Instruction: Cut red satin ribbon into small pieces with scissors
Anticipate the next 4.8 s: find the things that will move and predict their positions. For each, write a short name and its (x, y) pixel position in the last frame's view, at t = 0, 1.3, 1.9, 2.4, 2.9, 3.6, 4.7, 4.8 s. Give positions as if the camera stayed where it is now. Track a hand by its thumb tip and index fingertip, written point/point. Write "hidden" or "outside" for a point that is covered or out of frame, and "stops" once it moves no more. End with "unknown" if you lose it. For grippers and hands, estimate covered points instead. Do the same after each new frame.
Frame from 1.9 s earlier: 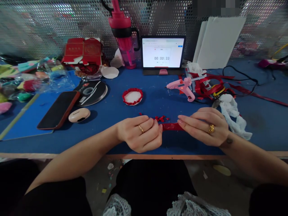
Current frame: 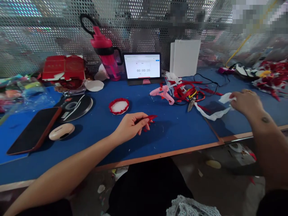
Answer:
red satin ribbon strip: (151, 118) (137, 103) (137, 105) (137, 101) (127, 95) (135, 105) (132, 103) (132, 105)
scissors with red and yellow handles: (193, 100) (152, 90) (140, 99) (154, 102) (155, 110) (154, 119) stops
left hand: (150, 119)/(151, 124) (137, 107)/(138, 106) (141, 108)/(138, 116) (137, 104)/(136, 107) (127, 100)/(126, 102) (136, 106)/(134, 109) (134, 105)/(134, 107) (133, 105)/(134, 107)
right hand: (227, 100)/(227, 100) (173, 90)/(180, 104) (146, 116)/(144, 118) (163, 111)/(156, 112) (161, 125)/(161, 116) (156, 127)/(161, 125) (153, 125)/(166, 124) (153, 125)/(166, 124)

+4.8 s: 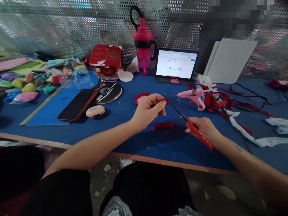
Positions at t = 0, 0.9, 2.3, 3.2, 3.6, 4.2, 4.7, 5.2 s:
scissors with red and yellow handles: (187, 121) (187, 120) (187, 122) (188, 120) (186, 121) (187, 122) (187, 123) (191, 115)
left hand: (167, 102)/(166, 104) (167, 99)/(164, 101) (168, 103)/(163, 105) (170, 104)/(165, 106) (171, 103)/(165, 106) (171, 106)/(166, 108) (169, 105)/(165, 108) (167, 100)/(167, 103)
right hand: (181, 128)/(193, 130) (183, 133)/(188, 128) (182, 128)/(191, 131) (194, 135)/(191, 134) (193, 137)/(192, 134) (194, 141)/(191, 133) (185, 131)/(192, 132) (199, 130)/(190, 131)

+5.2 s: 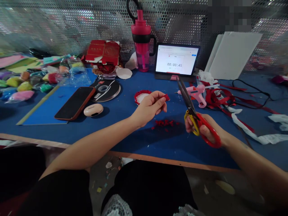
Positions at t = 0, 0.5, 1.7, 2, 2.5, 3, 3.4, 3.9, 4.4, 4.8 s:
red satin ribbon strip: (166, 98) (165, 94) (169, 98) (169, 97) (166, 99) (166, 99) (165, 98) (178, 123) (179, 126) (179, 122)
scissors with red and yellow handles: (192, 112) (190, 114) (187, 119) (187, 119) (187, 118) (191, 111) (192, 110) (198, 110) (188, 117) (197, 111)
left hand: (166, 98)/(167, 101) (169, 95)/(162, 99) (172, 100)/(163, 104) (173, 100)/(163, 104) (170, 99)/(163, 103) (167, 99)/(165, 102) (166, 99)/(165, 101) (174, 128)/(175, 128) (176, 133)/(175, 136) (175, 120)/(177, 122)
right hand: (201, 129)/(191, 129) (190, 127)/(192, 124) (182, 129)/(193, 127) (182, 129)/(194, 129) (182, 126)/(194, 128) (197, 116)/(192, 127) (201, 118)/(188, 124) (189, 120)/(189, 127) (181, 129)/(183, 128) (190, 120)/(187, 121)

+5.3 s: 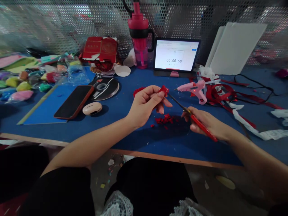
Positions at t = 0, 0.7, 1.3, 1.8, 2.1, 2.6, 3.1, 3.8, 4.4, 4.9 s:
red satin ribbon strip: (164, 91) (166, 96) (165, 97) (157, 101) (154, 103) (153, 96) (147, 136) (168, 95) (162, 84) (161, 85)
scissors with red and yellow handles: (189, 113) (188, 115) (188, 115) (198, 101) (197, 102) (197, 101) (198, 101) (193, 105) (189, 109) (188, 111)
left hand: (167, 91)/(164, 97) (171, 97)/(164, 101) (171, 97)/(163, 100) (158, 88)/(156, 89) (155, 107)/(155, 104) (157, 99)/(156, 98) (144, 154)/(156, 147) (166, 96)/(164, 96) (162, 89)/(160, 91) (158, 91)/(158, 94)
right hand: (185, 128)/(185, 119) (182, 125)/(188, 125) (181, 123)/(192, 126) (198, 110)/(197, 118) (197, 109)/(195, 118) (194, 109)/(195, 117) (195, 109)/(195, 117) (192, 115)/(192, 118) (186, 120)/(187, 119) (184, 122)/(187, 119)

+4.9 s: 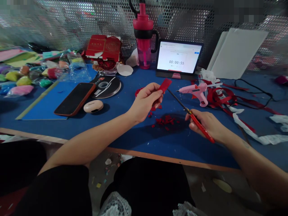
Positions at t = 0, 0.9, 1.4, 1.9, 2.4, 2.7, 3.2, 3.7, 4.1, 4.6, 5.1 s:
red satin ribbon strip: (165, 86) (173, 96) (172, 95) (169, 96) (167, 90) (168, 92) (170, 94) (168, 93) (168, 96) (166, 90) (170, 93)
left hand: (161, 92)/(161, 94) (174, 100)/(169, 103) (173, 99)/(167, 102) (172, 98)/(167, 101) (164, 93)/(165, 96) (167, 94)/(165, 97) (167, 97)/(166, 99) (167, 96)/(166, 98) (169, 94)/(168, 96) (164, 92)/(162, 92) (168, 96)/(165, 96)
right hand: (186, 123)/(188, 121) (183, 125)/(188, 125) (183, 125)/(189, 127) (184, 122)/(192, 127) (187, 121)/(188, 122) (184, 124)/(188, 123) (184, 123)/(187, 126) (183, 123)/(191, 127) (186, 119)/(190, 124) (188, 121)/(188, 121) (185, 124)/(187, 123)

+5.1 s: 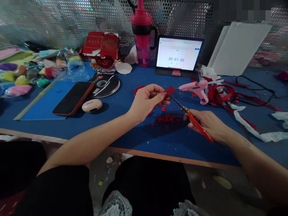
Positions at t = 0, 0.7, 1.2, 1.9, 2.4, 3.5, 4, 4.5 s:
scissors with red and yellow handles: (188, 112) (188, 113) (188, 113) (193, 102) (196, 102) (203, 100) (249, 101) (259, 94)
left hand: (168, 93)/(164, 94) (168, 95)/(164, 95) (166, 94)/(164, 95) (160, 93)/(165, 91) (159, 89)/(160, 87) (164, 97)/(163, 98) (211, 96)/(214, 98) (227, 96)/(232, 93)
right hand: (185, 122)/(187, 121) (184, 122)/(188, 125) (182, 121)/(192, 126) (193, 110)/(191, 118) (192, 112)/(194, 116) (193, 114)/(201, 116) (230, 125)/(239, 126) (245, 115)/(247, 117)

